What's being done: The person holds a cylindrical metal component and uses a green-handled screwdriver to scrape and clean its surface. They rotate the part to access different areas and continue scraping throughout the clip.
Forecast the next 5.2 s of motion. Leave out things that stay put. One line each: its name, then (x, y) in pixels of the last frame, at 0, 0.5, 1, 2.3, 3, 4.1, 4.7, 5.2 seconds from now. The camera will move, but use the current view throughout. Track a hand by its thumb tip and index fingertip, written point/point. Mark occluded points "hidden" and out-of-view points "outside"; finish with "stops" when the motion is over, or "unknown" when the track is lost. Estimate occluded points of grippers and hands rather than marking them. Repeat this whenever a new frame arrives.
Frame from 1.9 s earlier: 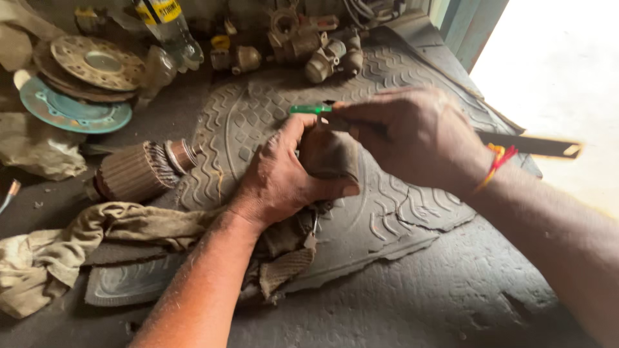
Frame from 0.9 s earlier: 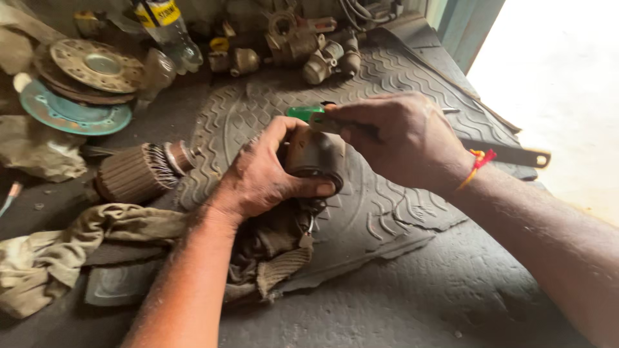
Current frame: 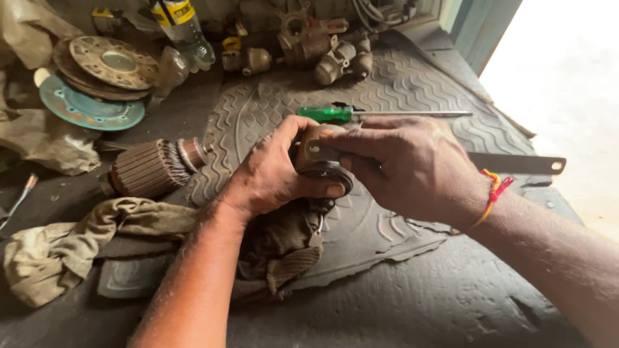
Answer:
hacksaw blade: (476, 161) (512, 156) (470, 143) (480, 137) (485, 133) (482, 141) (497, 139) (503, 136)
left hand: (339, 193)/(322, 133) (330, 183)/(323, 131) (339, 191)/(327, 131) (345, 190)/(336, 129) (349, 202)/(335, 134) (339, 195)/(329, 133) (336, 191)/(327, 134) (349, 199)/(332, 128)
right hand: (339, 156)/(318, 131) (384, 120)/(367, 105) (344, 166)/(326, 161) (353, 154)/(341, 145) (347, 147)/(333, 140) (348, 158)/(334, 148) (378, 136)/(370, 111) (380, 138)/(375, 117)

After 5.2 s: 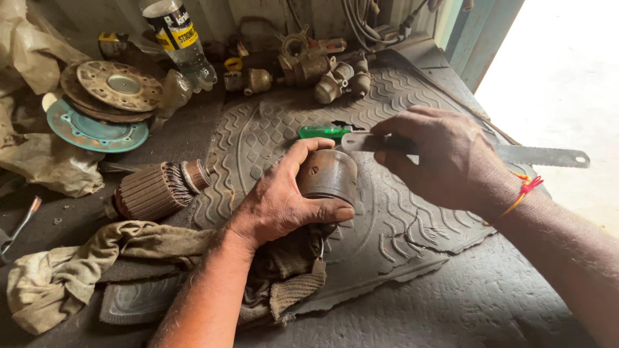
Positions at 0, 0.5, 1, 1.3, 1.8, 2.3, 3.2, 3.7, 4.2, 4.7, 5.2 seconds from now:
rusty cylindrical metal housing: (328, 178) (337, 178) (316, 168) stops
hacksaw blade: (501, 154) (499, 153) (506, 155) (493, 166) (490, 174) (489, 182) (489, 182) (485, 175) (493, 183) (480, 176) (496, 184)
left hand: (350, 217)/(332, 146) (369, 215)/(324, 159) (327, 206)/(292, 120) (337, 191)/(294, 138) (336, 192)/(294, 135) (340, 188)/(293, 136) (352, 191)/(291, 136) (353, 190)/(294, 133) (350, 194)/(296, 137) (354, 191)/(297, 131) (341, 195)/(294, 134)
right hand: (380, 156)/(374, 135) (374, 158)/(376, 143) (378, 154)/(374, 134) (361, 171)/(347, 154) (356, 170)/(352, 150) (351, 170)/(349, 149) (347, 170)/(347, 155) (347, 168)/(346, 155) (344, 168)/(339, 152) (349, 162)/(348, 152) (348, 162)/(349, 150)

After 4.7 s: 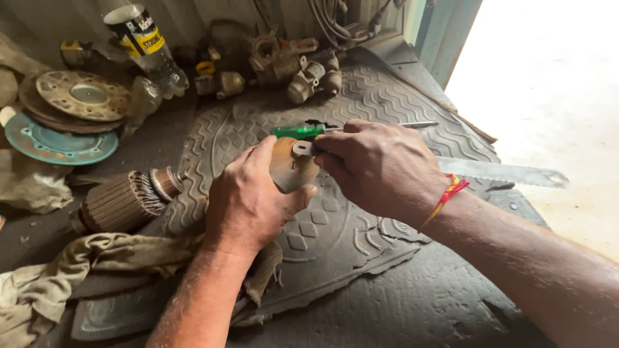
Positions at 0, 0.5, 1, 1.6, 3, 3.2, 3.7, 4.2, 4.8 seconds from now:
hacksaw blade: (449, 166) (463, 173) (453, 169) (468, 177) (454, 181) (452, 183) (455, 180) (458, 174) (462, 173)
left hand: (331, 189)/(272, 133) (319, 194)/(269, 136) (328, 187)/(269, 128) (315, 193)/(287, 155) (313, 187)/(287, 153) (310, 188)/(285, 152) (311, 189)/(286, 152) (319, 189)/(287, 151) (322, 183)/(291, 154)
right hand: (323, 160)/(323, 150) (322, 161)/(322, 148) (325, 162)/(326, 156) (334, 176)/(327, 157) (326, 175)/(322, 157) (327, 178)/(323, 160) (321, 173)/(317, 156) (324, 168)/(317, 154) (327, 165)/(322, 151)

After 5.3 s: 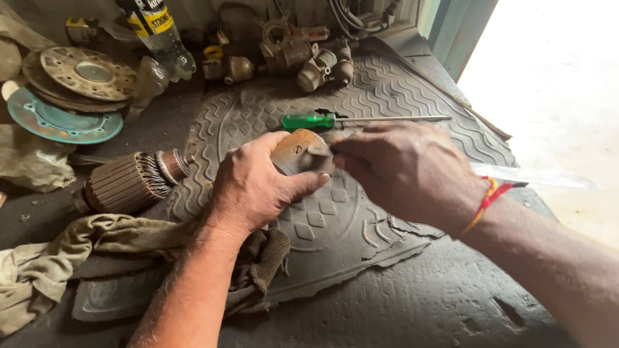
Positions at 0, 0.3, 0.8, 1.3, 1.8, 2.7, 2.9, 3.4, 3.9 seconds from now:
hacksaw blade: (479, 170) (468, 175) (472, 171) (475, 168) (474, 166) (460, 175) (458, 180) (466, 175) (467, 169)
left hand: (328, 182)/(298, 144) (327, 181)/(299, 140) (335, 186)/(300, 140) (339, 187)/(299, 139) (343, 186)/(295, 135) (327, 179)/(280, 125) (320, 180)/(288, 128) (330, 184)/(281, 125) (338, 181)/(291, 132)
right hand: (338, 158)/(332, 140) (330, 164)/(326, 149) (333, 166)/(329, 149) (343, 165)/(338, 158) (338, 163)/(336, 156) (343, 165)/(349, 164) (324, 170)/(336, 168) (334, 161)/(347, 163) (334, 159)/(349, 159)

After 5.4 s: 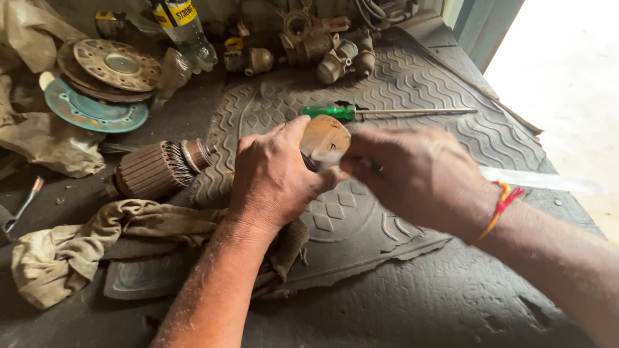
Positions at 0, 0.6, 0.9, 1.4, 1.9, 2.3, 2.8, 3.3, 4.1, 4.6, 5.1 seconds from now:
hacksaw blade: (488, 174) (483, 176) (485, 170) (488, 174) (494, 163) (484, 172) (487, 169) (489, 165) (490, 162) (489, 165) (488, 167)
left hand: (366, 171)/(308, 118) (361, 177)/(307, 126) (360, 181)/(309, 122) (366, 181)/(311, 122) (355, 182)/(311, 128) (348, 178)/(304, 132) (346, 177)/(299, 119) (353, 181)/(302, 122) (357, 187)/(302, 122) (358, 188)/(305, 123) (359, 191)/(308, 122)
right hand: (349, 155)/(354, 153) (345, 154)/(354, 157) (337, 146)/(354, 148) (340, 153)/(341, 143) (358, 147)/(370, 147) (345, 167)/(347, 156) (350, 147)/(360, 144) (346, 145)/(361, 148) (350, 147)/(363, 149) (349, 145)/(358, 150) (344, 149)/(356, 145)

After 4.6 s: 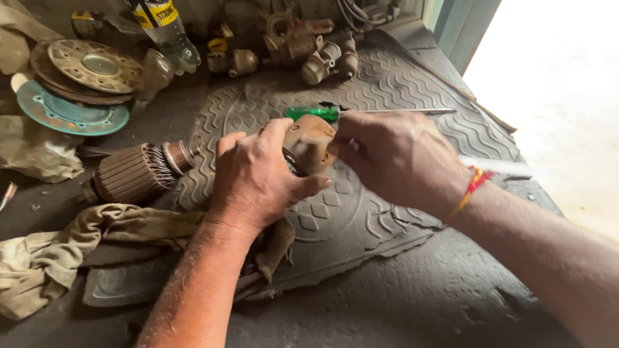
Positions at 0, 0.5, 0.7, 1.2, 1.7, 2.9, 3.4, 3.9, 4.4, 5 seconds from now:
left hand: (343, 187)/(290, 124) (343, 190)/(293, 122) (345, 194)/(292, 126) (342, 197)/(295, 124) (348, 193)/(298, 126) (343, 190)/(295, 143) (341, 193)/(294, 142) (344, 189)/(295, 135) (345, 183)/(294, 139) (338, 175)/(288, 139)
right hand: (334, 145)/(343, 150) (328, 148)/(340, 145) (326, 156)/(327, 149) (332, 151)/(346, 156) (326, 141)/(337, 143) (336, 140)/(351, 145) (332, 145)/(342, 143) (335, 143)/(336, 139) (338, 142)/(348, 139) (332, 142)/(337, 131)

